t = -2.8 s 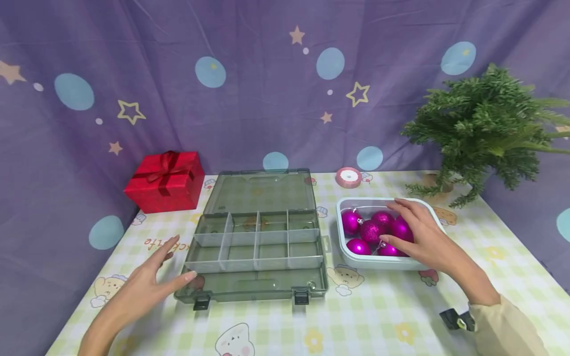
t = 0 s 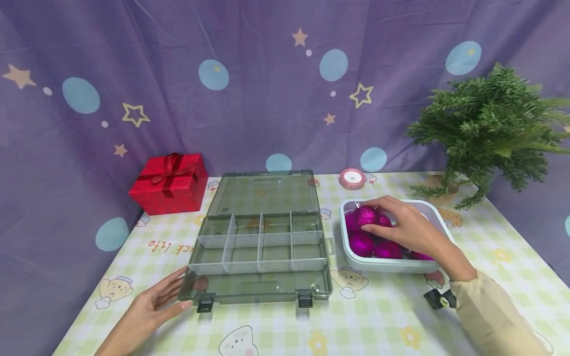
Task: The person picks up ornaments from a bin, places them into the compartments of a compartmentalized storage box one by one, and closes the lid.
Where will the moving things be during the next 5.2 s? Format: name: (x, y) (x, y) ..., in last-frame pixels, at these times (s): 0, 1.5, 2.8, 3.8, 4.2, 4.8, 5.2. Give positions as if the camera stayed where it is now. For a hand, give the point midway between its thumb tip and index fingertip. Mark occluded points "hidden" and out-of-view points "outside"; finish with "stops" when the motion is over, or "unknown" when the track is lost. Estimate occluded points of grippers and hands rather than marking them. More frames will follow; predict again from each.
glittery magenta ball ornament: (366, 217) (316, 212) (305, 226) stops
right hand: (357, 218) (308, 211) (325, 214) (389, 224) (393, 231) stops

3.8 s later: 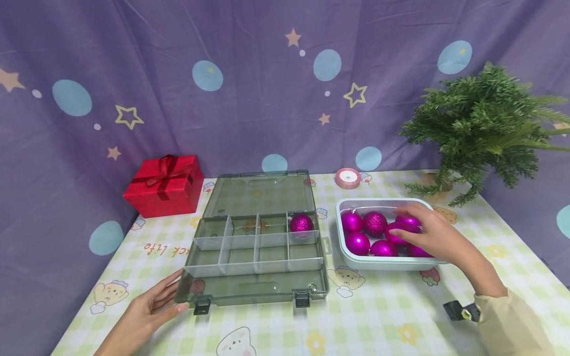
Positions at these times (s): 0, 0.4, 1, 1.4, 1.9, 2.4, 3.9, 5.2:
smooth magenta ball ornament: (396, 233) (396, 233) (396, 234) (396, 234) (396, 233) (390, 225) (330, 206) (280, 213)
right hand: (385, 223) (389, 230) (388, 232) (388, 232) (388, 232) (383, 223) (325, 205) (273, 212)

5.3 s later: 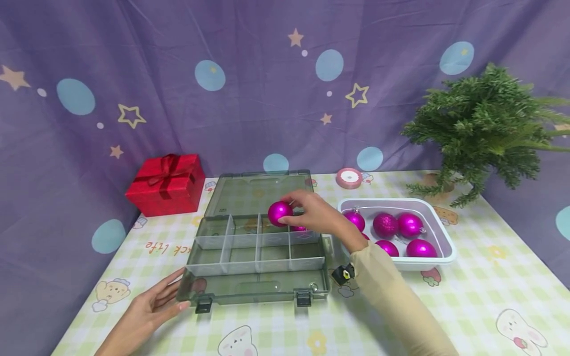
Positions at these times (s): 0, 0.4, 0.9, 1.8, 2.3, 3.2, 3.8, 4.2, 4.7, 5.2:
smooth magenta ball ornament: (281, 214) (276, 227) stops
smooth magenta ball ornament: (354, 221) (354, 221) (354, 221) (354, 221) (354, 221) (353, 221) (354, 223) (355, 221) (356, 213) (344, 207)
right hand: (274, 211) (275, 210) (297, 209) (345, 210) (353, 213) (347, 218) (343, 221) (345, 217) (348, 207) (335, 202)

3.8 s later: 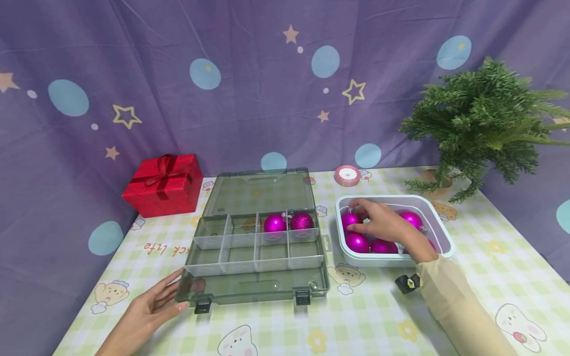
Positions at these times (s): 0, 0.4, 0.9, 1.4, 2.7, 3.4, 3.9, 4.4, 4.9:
smooth magenta ball ornament: (352, 221) (353, 219) (354, 211) (341, 205) (281, 208) (259, 211) (249, 214) (242, 223) (241, 229)
right hand: (341, 219) (343, 214) (346, 205) (333, 200) (273, 204) (250, 206) (239, 209) (236, 210) (251, 205)

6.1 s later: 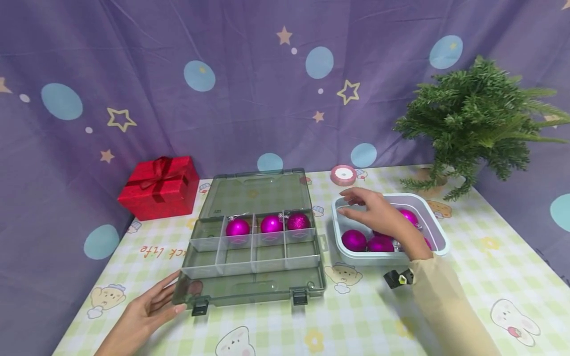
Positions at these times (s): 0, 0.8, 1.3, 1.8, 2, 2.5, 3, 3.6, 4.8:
smooth magenta ball ornament: (354, 241) (353, 241) (353, 240) (352, 238) (353, 236) (352, 226) (348, 215) (322, 212) (269, 210)
right hand: (333, 205) (347, 235) (344, 239) (345, 237) (347, 233) (346, 224) (342, 215) (317, 211) (263, 209)

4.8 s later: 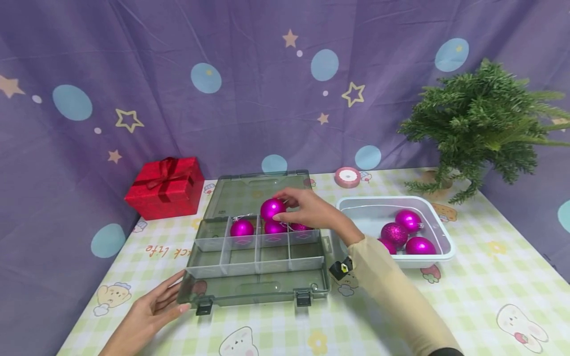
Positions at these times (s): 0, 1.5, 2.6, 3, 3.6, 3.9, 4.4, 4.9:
smooth magenta ball ornament: (273, 211) (226, 212) (216, 232) stops
right hand: (267, 210) (219, 211) (217, 218) (237, 216) (276, 217) (302, 218) (350, 214) (376, 219)

